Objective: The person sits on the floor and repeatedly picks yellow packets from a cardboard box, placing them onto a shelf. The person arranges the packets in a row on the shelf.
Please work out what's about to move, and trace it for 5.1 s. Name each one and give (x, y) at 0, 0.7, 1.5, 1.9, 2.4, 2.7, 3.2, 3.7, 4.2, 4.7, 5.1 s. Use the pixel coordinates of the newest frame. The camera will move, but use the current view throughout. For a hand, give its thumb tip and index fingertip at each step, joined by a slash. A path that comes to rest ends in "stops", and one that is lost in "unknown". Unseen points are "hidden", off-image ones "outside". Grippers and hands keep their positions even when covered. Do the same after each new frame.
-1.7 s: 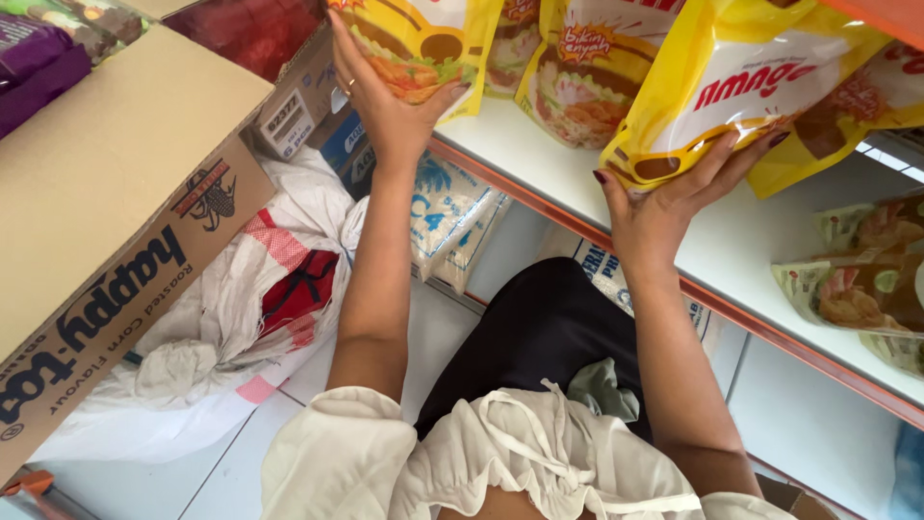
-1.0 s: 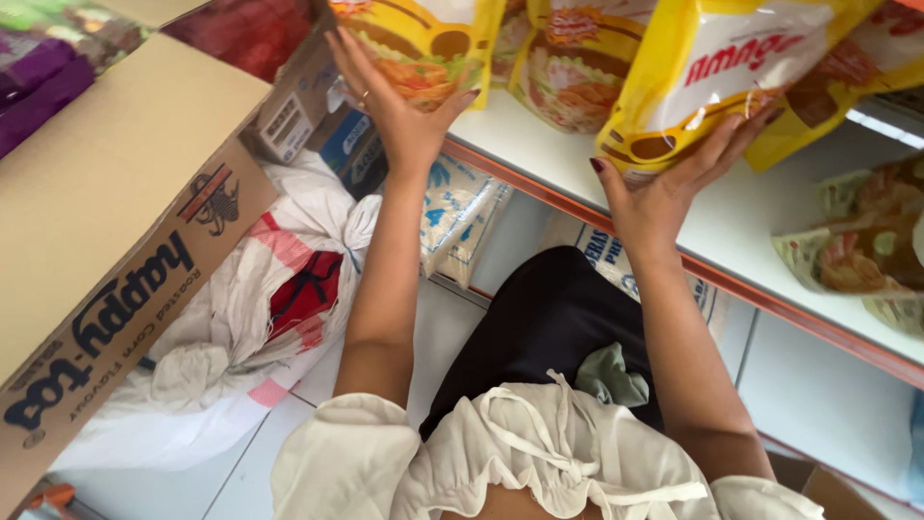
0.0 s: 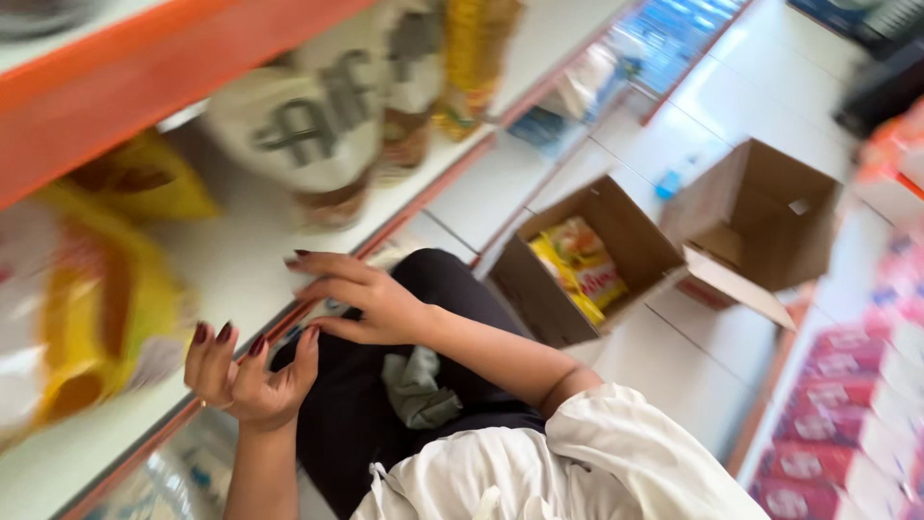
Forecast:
yellow Amago oil pouch: (560, 277) (560, 277) (560, 277) (560, 277) (560, 277) (558, 266) (563, 255) (643, 178) (563, 210) (492, 211) (395, 199)
left hand: (312, 329)/(260, 337) (461, 206)/(456, 195) (491, 196)/(468, 197) (487, 198)/(466, 199) (483, 200)/(468, 199) (483, 202)/(466, 199) (477, 206)/(462, 204) (537, 192)/(529, 172) (507, 112)/(527, 154) (510, 226)/(508, 226) (454, 301)/(433, 242)
right hand: (316, 322)/(298, 283) (577, 240)/(575, 229) (593, 284)/(597, 287) (582, 294)/(588, 299) (571, 283)/(574, 292) (576, 271)/(576, 279) (571, 254)/(578, 263) (664, 200)/(682, 220) (563, 274)/(576, 273) (512, 354)/(520, 234) (419, 334)/(443, 234)

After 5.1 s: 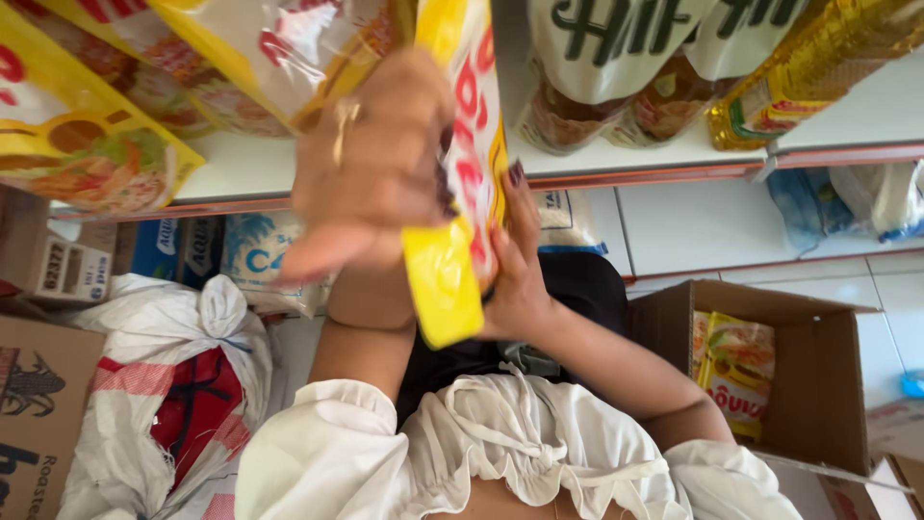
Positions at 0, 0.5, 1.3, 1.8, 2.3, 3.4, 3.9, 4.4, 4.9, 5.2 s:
yellow Amago oil pouch: (459, 159) (470, 96) (474, 73) (496, 70) (515, 44) (499, 16) (500, 7) (505, 39) (512, 82) (487, 81)
left hand: (309, 290)/(432, 223) (406, 127)/(457, 110) (471, 14)/outside outside (516, 26)/outside (485, 100)/(455, 47) (487, 99)/(460, 52) (495, 111)/(458, 58) (493, 141)/(444, 86) (490, 166)/(453, 109)
right hand: (435, 296)/(503, 227) (442, 197)/(491, 157) (458, 175)/(502, 135) (464, 166)/(516, 128) (482, 142)/(532, 91) (482, 100)/(542, 45) (475, 66)/(541, 13) (479, 114)/(540, 57) (494, 203)/(507, 151) (513, 212)/(504, 189)

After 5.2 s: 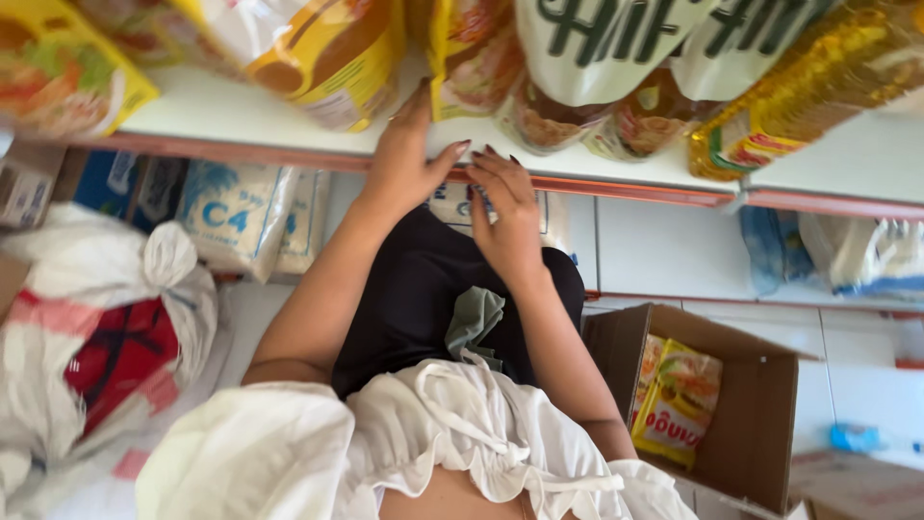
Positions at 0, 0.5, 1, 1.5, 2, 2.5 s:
yellow Amago oil pouch: (306, 51) (306, 51) (330, 43) (376, 28) (388, 37) (346, 41)
left hand: (463, 144)/(434, 78) (422, 122)/(379, 85) (394, 93)/(280, 83) (432, 114)/(328, 70) (440, 109)/(315, 35) (370, 113)/(312, 37)
right hand: (477, 193)/(471, 168) (479, 207)/(469, 179) (472, 214)/(464, 185) (454, 217)/(454, 176) stops

